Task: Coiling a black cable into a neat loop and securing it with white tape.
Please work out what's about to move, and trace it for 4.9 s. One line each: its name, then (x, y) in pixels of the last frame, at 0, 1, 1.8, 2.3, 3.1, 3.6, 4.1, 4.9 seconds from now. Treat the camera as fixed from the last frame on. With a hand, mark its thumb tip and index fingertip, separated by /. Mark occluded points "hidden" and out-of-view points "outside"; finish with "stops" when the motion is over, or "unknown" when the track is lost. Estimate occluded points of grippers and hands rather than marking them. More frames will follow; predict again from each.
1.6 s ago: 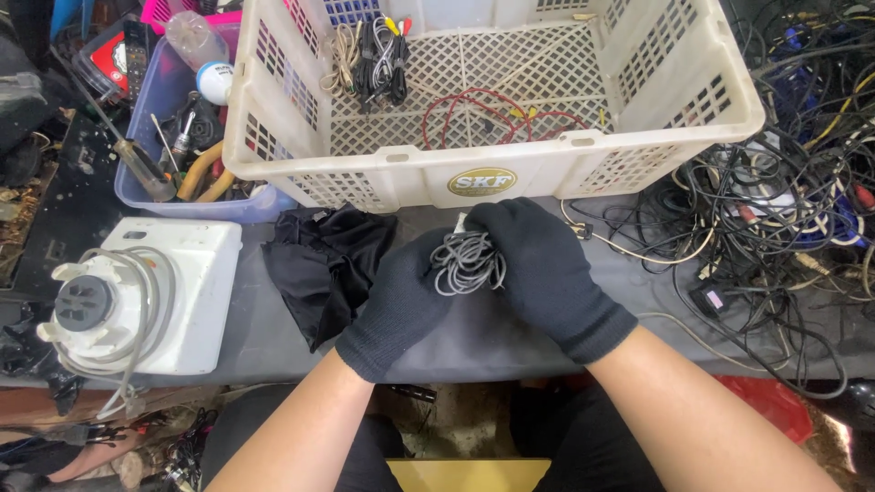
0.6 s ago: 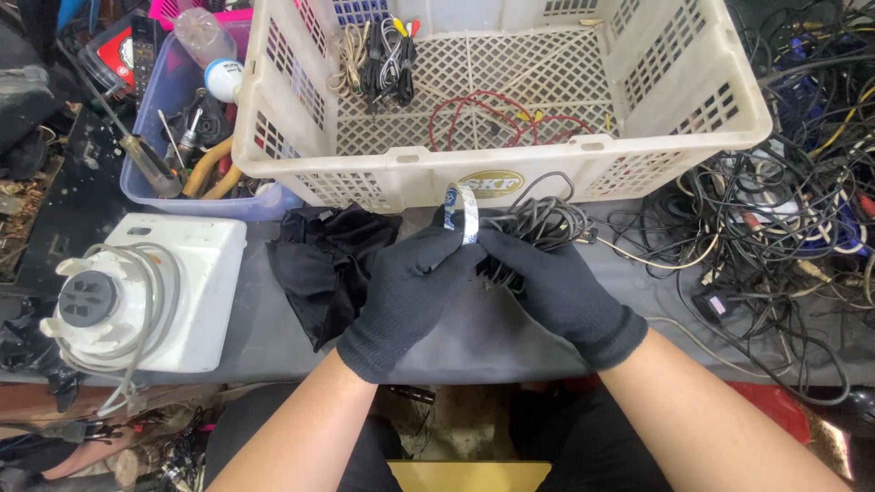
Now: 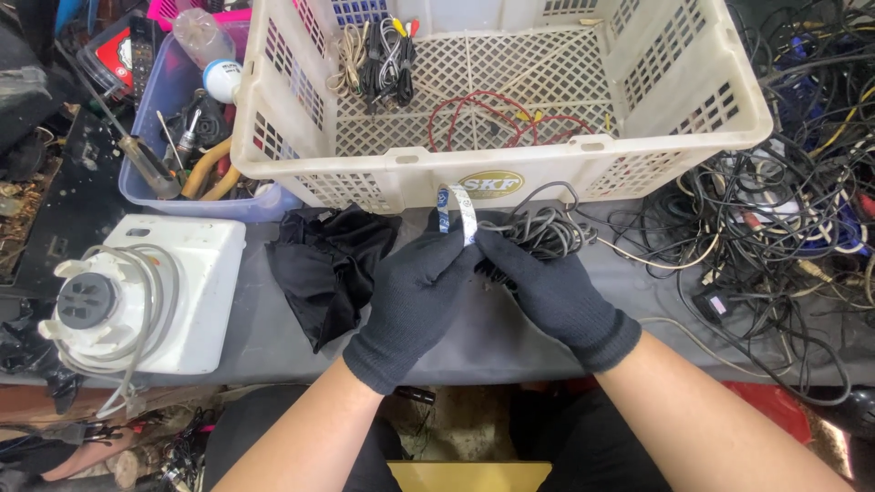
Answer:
coiled gray-black cable: (543, 234) (545, 227) (545, 228) (547, 230) (549, 230) (547, 228) (553, 205) (513, 260)
white tape roll with blue print: (457, 216) (463, 214) (463, 214) (464, 215) (467, 212) (466, 213) (482, 220) (475, 218)
left hand: (479, 249)/(474, 234) (485, 249)/(488, 232) (484, 252)/(485, 234) (485, 254)/(486, 244) (486, 248)/(492, 231) (489, 246)/(495, 230) (491, 248)/(493, 243) (489, 249)/(492, 244)
right hand: (458, 233)/(462, 215) (472, 237)/(471, 226) (462, 233)/(464, 225) (473, 236)/(471, 229) (469, 231)/(470, 225) (470, 227)/(471, 226) (494, 218)/(503, 213) (483, 268)/(488, 221)

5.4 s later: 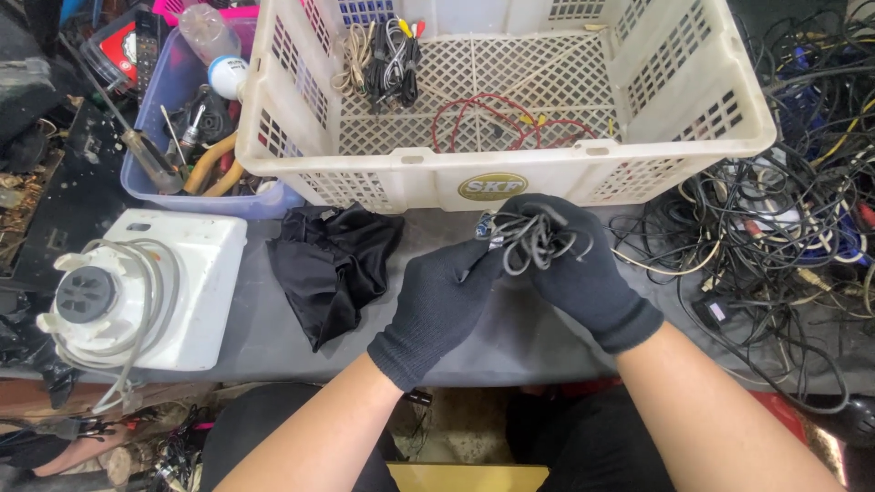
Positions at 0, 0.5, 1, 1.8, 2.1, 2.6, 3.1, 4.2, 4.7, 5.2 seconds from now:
coiled gray-black cable: (536, 238) (561, 229) (517, 272) (499, 265) (500, 264) (503, 257) (519, 231) (550, 220) (550, 214) (491, 261)
white tape roll with blue print: (488, 230) (487, 229) (464, 223) (464, 221) (461, 220) (465, 222) (475, 231) (463, 238) (462, 242) (470, 237)
left hand: (503, 254)/(504, 249) (501, 255)/(498, 247) (486, 260)/(478, 271) (495, 255)/(482, 259) (495, 256)/(479, 264) (494, 256)/(476, 266) (500, 254)/(500, 255) (489, 272)/(465, 273) (480, 282)/(481, 249) (473, 268)/(507, 209)
right hand: (503, 254)/(506, 209) (509, 218)/(514, 204) (502, 273)/(502, 228) (493, 257)/(500, 220) (490, 256)/(500, 220) (490, 258)/(505, 217) (507, 230)/(516, 191) (519, 229)/(521, 217) (521, 227)/(526, 211) (489, 264)/(508, 256)

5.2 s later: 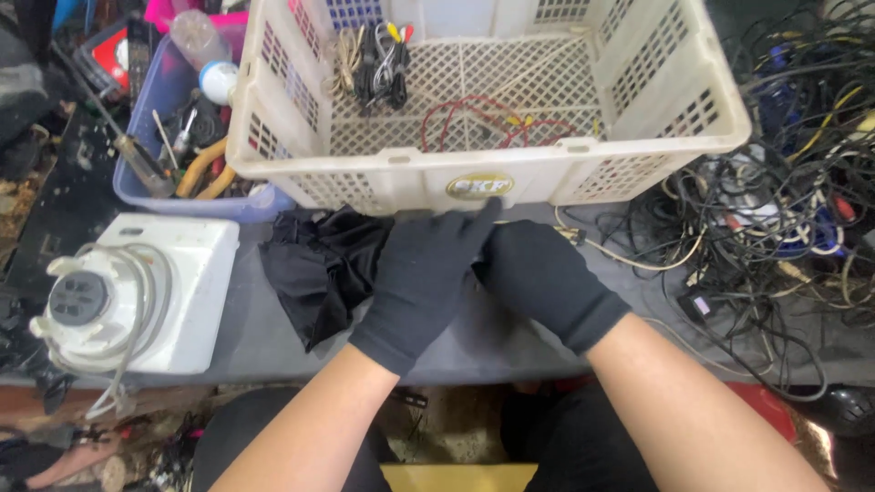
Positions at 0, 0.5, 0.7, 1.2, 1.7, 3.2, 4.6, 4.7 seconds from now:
coiled gray-black cable: (481, 260) (482, 257) (485, 243) (518, 203) (500, 246) (498, 196) (470, 243) (475, 241)
left hand: (464, 267)/(495, 208) (459, 263)/(463, 239) (468, 249)/(467, 218) (488, 236)/(447, 187) (474, 250)/(465, 263) (482, 257)/(452, 241) (465, 271)/(451, 239) (466, 272)/(449, 235)
right hand: (479, 262)/(498, 255) (469, 273)/(454, 234) (474, 259)/(462, 223) (532, 212)/(532, 189) (523, 245)/(512, 228) (509, 207)/(503, 190) (489, 253)/(480, 222) (507, 243)/(502, 216)

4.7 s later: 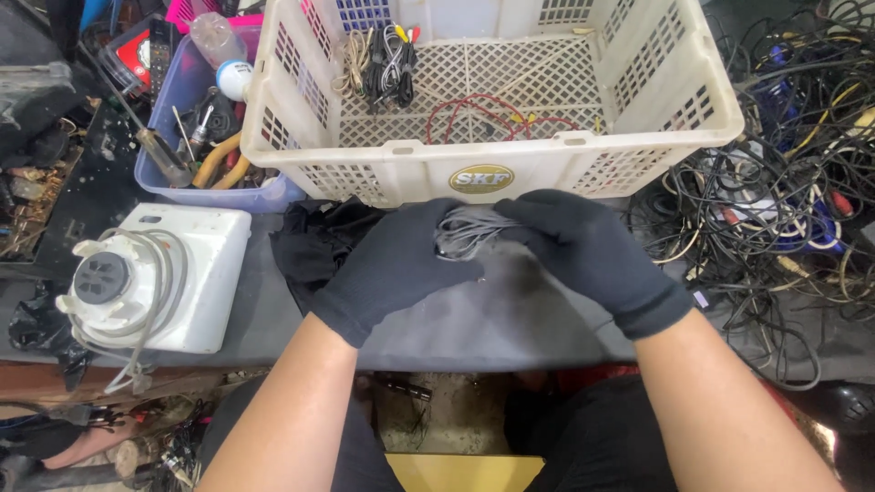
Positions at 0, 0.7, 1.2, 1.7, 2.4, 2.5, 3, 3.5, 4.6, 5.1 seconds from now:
coiled gray-black cable: (472, 231) (474, 249) (469, 244) (468, 249) (465, 248) (465, 249) (464, 244) (463, 234) (437, 234) (431, 228)
white tape roll with blue print: hidden (471, 210) (482, 202) (487, 200) (482, 200) (481, 199) (480, 195) (491, 199) (481, 192) (479, 189)
left hand: (465, 264)/(450, 229) (471, 247)/(464, 245) (472, 252)/(476, 234) (468, 253)/(469, 232) (490, 248)/(482, 223) (489, 250)/(482, 224) (498, 259)/(484, 230) (501, 239)/(484, 227) (464, 212)/(464, 211) (467, 224)/(460, 214)
right hand: (503, 233)/(498, 207) (498, 251)/(491, 236) (493, 250)/(491, 239) (488, 251)/(494, 241) (488, 254)/(497, 240) (496, 257)/(503, 244) (502, 251)/(498, 234) (490, 251)/(476, 220) (463, 265)/(472, 225) (462, 261)/(453, 231)

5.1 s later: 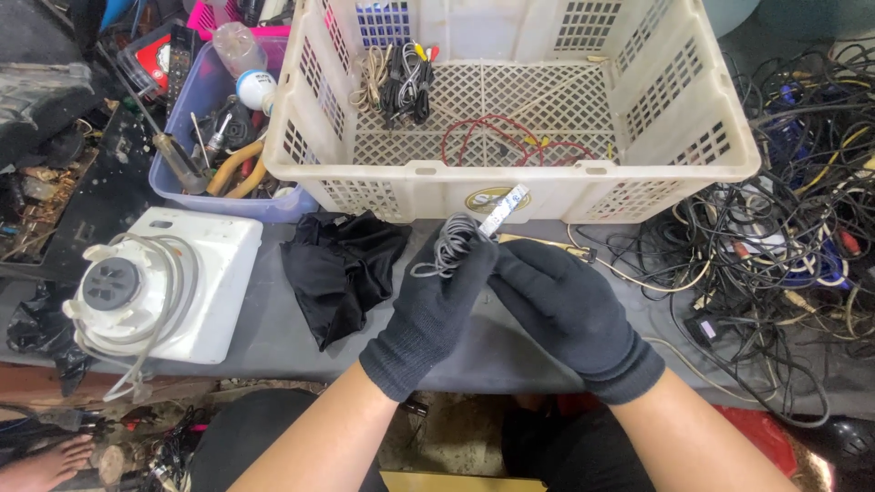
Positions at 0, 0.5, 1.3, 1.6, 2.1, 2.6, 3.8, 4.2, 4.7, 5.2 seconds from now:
coiled gray-black cable: (454, 246) (483, 249) (464, 246) (466, 251) (482, 250) (470, 251) (450, 251) (452, 244) (473, 242) (482, 248)
white tape roll with blue print: (505, 210) (521, 211) (525, 214) (529, 216) (529, 215) (527, 210) (510, 216) (501, 215) (515, 220) (515, 231)
left hand: (491, 244)/(482, 232) (520, 270)/(502, 243) (508, 265)/(488, 224) (508, 259)/(501, 238) (501, 256)/(501, 238) (535, 254)/(511, 231) (484, 245)/(484, 255) (484, 245)/(479, 270) (480, 259)/(468, 257) (498, 273)/(514, 252)
right hand: (483, 280)/(477, 250) (516, 285)/(521, 259) (505, 272)/(498, 242) (514, 270)/(508, 238) (522, 279)/(552, 221) (517, 267)/(509, 227) (507, 300)/(497, 268) (500, 283)/(498, 261) (512, 265)/(516, 245) (515, 249)/(510, 236)

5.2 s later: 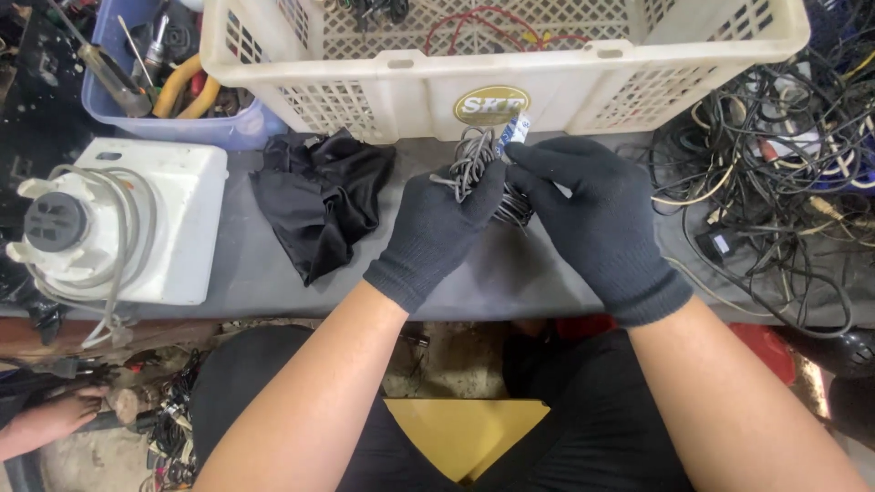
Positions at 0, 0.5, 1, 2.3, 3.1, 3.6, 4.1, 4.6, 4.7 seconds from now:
coiled gray-black cable: (474, 165) (479, 177) (478, 175) (481, 172) (487, 168) (490, 165) stops
white tape roll with blue print: (511, 139) (517, 135) (518, 131) (524, 125) (515, 128) (507, 127) stops
left hand: (494, 193)/(511, 168) (476, 189)/(512, 170) (509, 166)/(488, 179) (498, 183)/(495, 139) (523, 171)/(517, 148) (511, 180)/(513, 173) (522, 180)/(519, 174) (521, 180)/(518, 175) (522, 182)/(518, 182)
right hand: (512, 159)/(506, 143) (517, 160)/(521, 144) (511, 160)/(515, 160) (516, 159)/(513, 169) (524, 160)/(522, 164) (521, 163)/(517, 168) (511, 172)/(517, 173) (533, 165)/(533, 173) (533, 167)/(535, 177)

